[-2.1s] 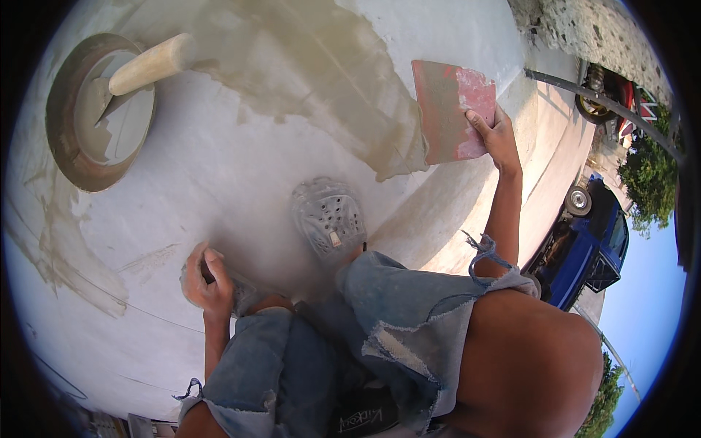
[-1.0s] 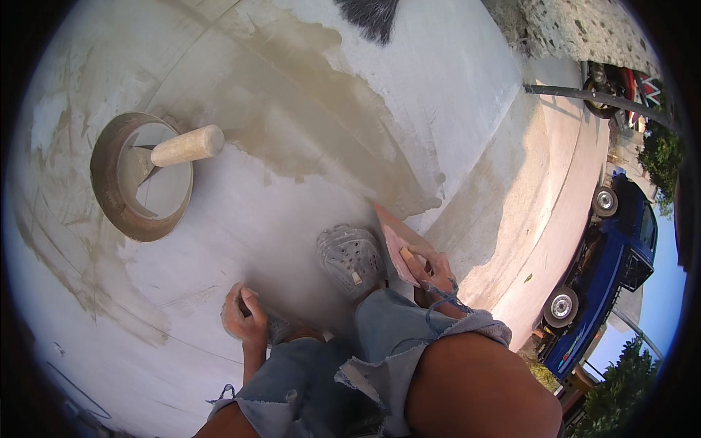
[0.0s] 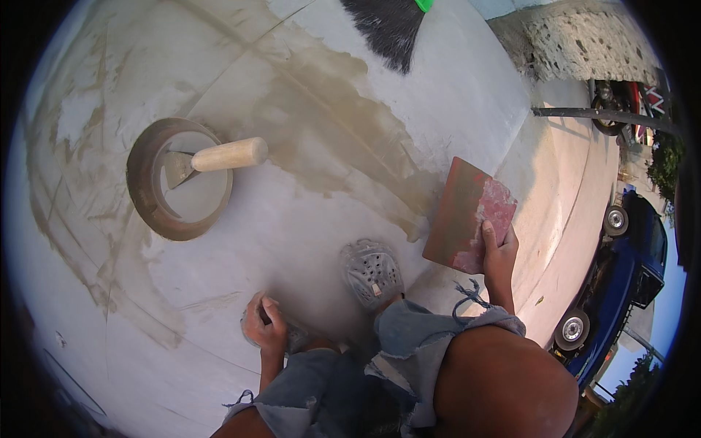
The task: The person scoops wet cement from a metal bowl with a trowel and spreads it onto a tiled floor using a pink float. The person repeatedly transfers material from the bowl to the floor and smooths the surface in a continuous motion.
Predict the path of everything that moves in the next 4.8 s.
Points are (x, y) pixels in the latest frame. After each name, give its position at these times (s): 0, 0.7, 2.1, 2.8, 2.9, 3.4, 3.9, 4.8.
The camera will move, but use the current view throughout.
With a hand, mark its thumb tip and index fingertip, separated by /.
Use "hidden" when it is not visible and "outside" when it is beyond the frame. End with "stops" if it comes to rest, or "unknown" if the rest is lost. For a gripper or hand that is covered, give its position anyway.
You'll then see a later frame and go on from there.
pink plastic float: (469, 216) (471, 159) (442, 213) (420, 217) (437, 209) (445, 193) (460, 172) (461, 181)
right hand: (486, 222)/(486, 215) (485, 160)/(484, 152) (470, 220)/(447, 212) (441, 219)/(442, 207) (455, 210)/(455, 200) (464, 192)/(463, 178) (477, 173)/(477, 159) (477, 175)/(476, 165)

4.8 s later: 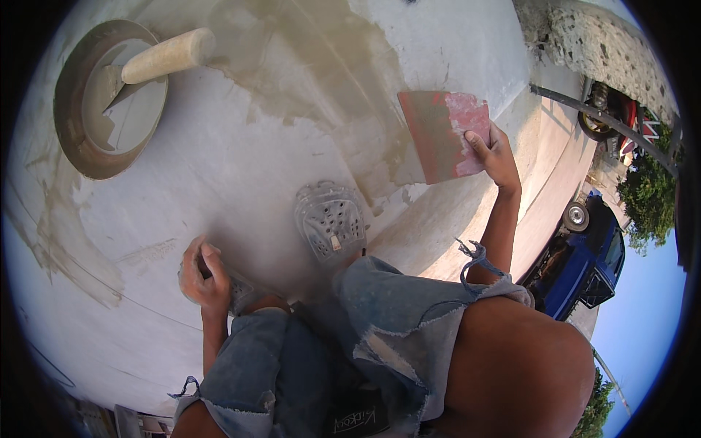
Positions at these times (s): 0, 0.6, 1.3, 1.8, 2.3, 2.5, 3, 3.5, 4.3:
pink plastic float: (447, 134) (459, 141) (448, 137) (383, 206) (375, 178) (366, 190) (374, 174) (473, 154) (451, 143)
right hand: (467, 131)/(466, 120) (476, 140)/(474, 129) (470, 138)/(468, 126) (395, 241)/(384, 217) (387, 221)/(374, 193) (382, 228)/(365, 202) (382, 215)/(368, 189) (491, 167)/(489, 162) (474, 138)/(473, 132)

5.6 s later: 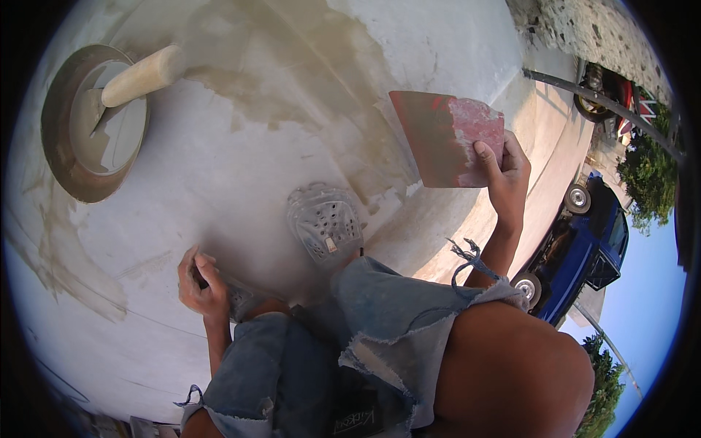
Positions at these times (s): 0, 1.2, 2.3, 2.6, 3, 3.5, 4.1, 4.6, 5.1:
pink plastic float: (450, 139) (375, 172) (460, 142) (439, 133) (436, 132) (443, 125) (440, 135) (421, 162) (358, 191)
right hand: (478, 142)/(479, 130) (385, 209)/(375, 178) (481, 146)/(481, 139) (464, 125)/(465, 112) (460, 124)/(458, 112) (466, 117)/(465, 104) (463, 127)/(462, 114) (435, 187)/(433, 165) (354, 235)/(339, 216)

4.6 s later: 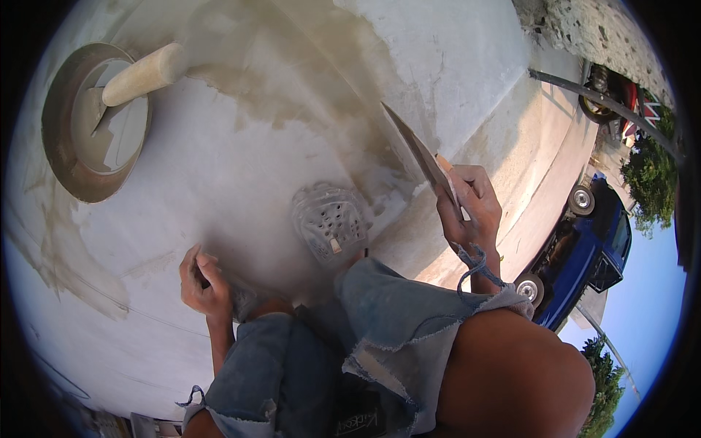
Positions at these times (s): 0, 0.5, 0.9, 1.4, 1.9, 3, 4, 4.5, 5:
pink plastic float: (427, 162) (364, 191) (359, 186) (375, 174) (470, 134) (441, 130) (432, 139) (454, 150) (356, 195)
right hand: (442, 188)/(440, 166) (359, 236)/(344, 217) (361, 228)/(341, 208) (375, 214)/(354, 193) (498, 127)/(493, 124) (472, 114)/(464, 106) (462, 123)/(455, 114) (471, 162)/(474, 141) (352, 238)/(335, 215)

